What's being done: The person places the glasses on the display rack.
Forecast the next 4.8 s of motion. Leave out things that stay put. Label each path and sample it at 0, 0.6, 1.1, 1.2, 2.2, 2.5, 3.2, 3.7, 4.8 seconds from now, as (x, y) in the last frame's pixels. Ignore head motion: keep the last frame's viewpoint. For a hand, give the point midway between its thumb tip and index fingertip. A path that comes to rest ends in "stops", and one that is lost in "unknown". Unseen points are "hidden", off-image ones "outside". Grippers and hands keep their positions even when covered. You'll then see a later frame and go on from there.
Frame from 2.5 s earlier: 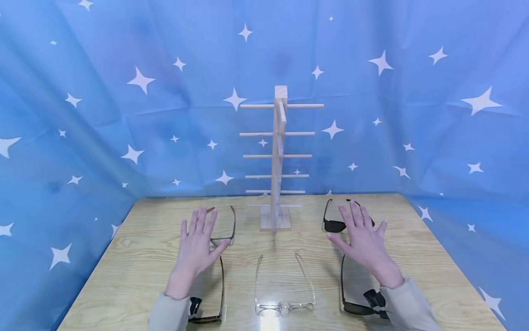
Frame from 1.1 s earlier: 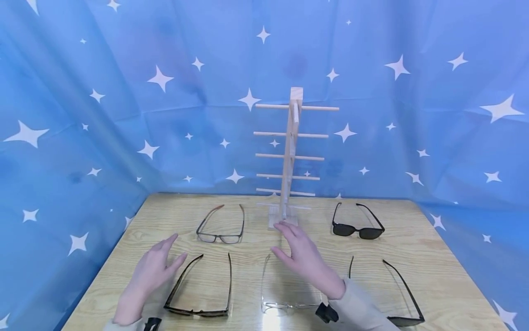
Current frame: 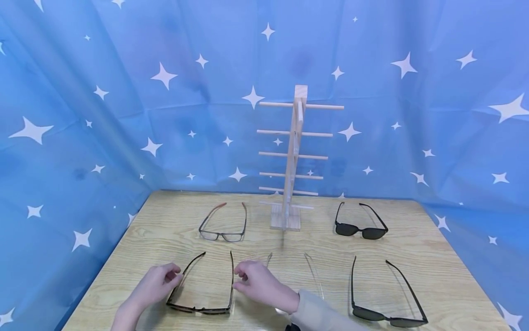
tortoiseshell sunglasses with brown lenses: (198, 310) (198, 310) (199, 311) (198, 311) (213, 297) (227, 289) (256, 272) (271, 262) (285, 224)
left hand: (189, 277) (189, 284) (189, 285) (189, 286) (194, 273) (206, 263) (235, 248) (250, 239) (264, 208)
right hand: (240, 281) (239, 291) (237, 299) (237, 299) (250, 277) (264, 269) (294, 255) (309, 248) (318, 214)

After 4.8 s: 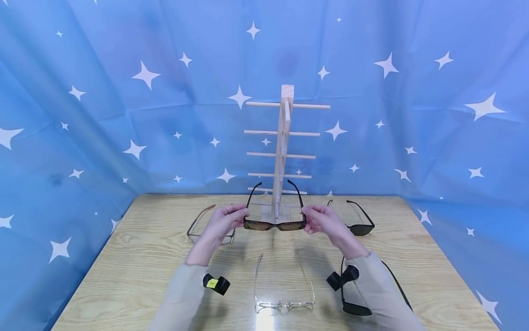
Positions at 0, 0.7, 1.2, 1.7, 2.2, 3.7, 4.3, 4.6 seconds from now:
tortoiseshell sunglasses with brown lenses: (275, 224) (278, 211) stops
left hand: (253, 209) (257, 198) (257, 198) (258, 198) (258, 199) (236, 208) (210, 220) (200, 222)
right hand: (308, 213) (309, 199) (307, 200) (308, 201) (307, 202) (313, 221) (288, 239) (271, 242)

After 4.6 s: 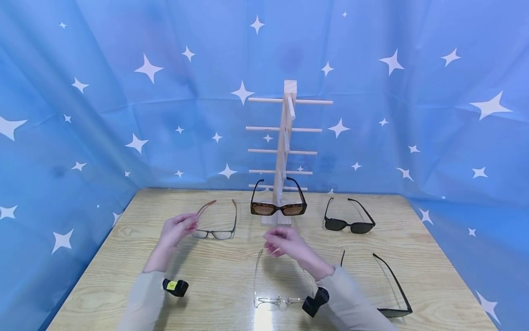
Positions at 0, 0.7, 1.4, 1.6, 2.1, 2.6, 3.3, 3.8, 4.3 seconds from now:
gray eyeglasses with reddish temples: (210, 233) (210, 233) (210, 233) (210, 233) (210, 232) (209, 233) (201, 237) (191, 243) (182, 247)
left hand: (201, 217) (192, 216) (195, 214) (196, 214) (197, 217) (198, 219) (190, 222) (175, 228) (163, 231)
right hand: (271, 238) (246, 229) (241, 222) (240, 221) (242, 222) (240, 224) (234, 225) (225, 229) (219, 232)

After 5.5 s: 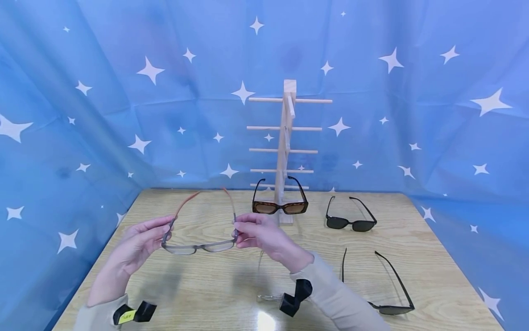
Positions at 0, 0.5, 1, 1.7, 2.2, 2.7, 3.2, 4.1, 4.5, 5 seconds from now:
gray eyeglasses with reddish temples: (199, 246) (216, 243) (237, 238) (263, 233) (275, 226) (280, 216) (280, 205) (282, 193) stops
left hand: (176, 223) (193, 218) (214, 212) (240, 207) (254, 202) (257, 192) (257, 185) (262, 176) stops
right hand: (239, 227) (256, 223) (276, 219) (302, 215) (313, 211) (317, 200) (316, 189) (315, 179) stops

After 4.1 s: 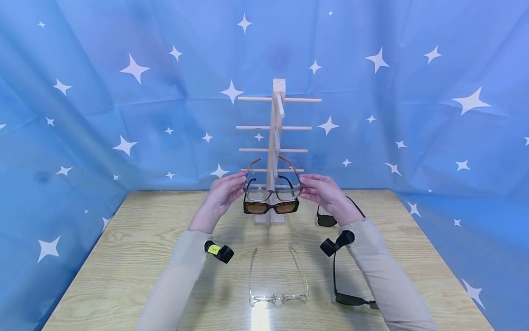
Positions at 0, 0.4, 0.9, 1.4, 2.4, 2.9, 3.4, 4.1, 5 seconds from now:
left hand: (253, 176) (252, 177) (252, 178) (249, 180) (241, 205) (242, 223) (245, 244) (252, 263) (259, 270)
right hand: (306, 178) (305, 179) (305, 179) (306, 182) (308, 215) (309, 237) (308, 250) (308, 257) (306, 268)

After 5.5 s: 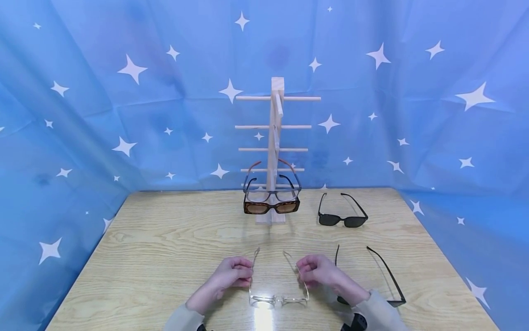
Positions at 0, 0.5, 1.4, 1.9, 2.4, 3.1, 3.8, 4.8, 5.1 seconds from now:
clear-framed eyeglasses: (278, 300) (275, 297) (277, 285) (278, 280) (279, 275) (283, 264) (283, 235) (276, 183) (276, 172)
left hand: (260, 271) (256, 268) (256, 259) (255, 253) (255, 247) (257, 236) (254, 207) (250, 157) (250, 152)
right hand: (305, 275) (303, 277) (307, 262) (309, 255) (312, 250) (317, 236) (318, 206) (310, 161) (310, 154)

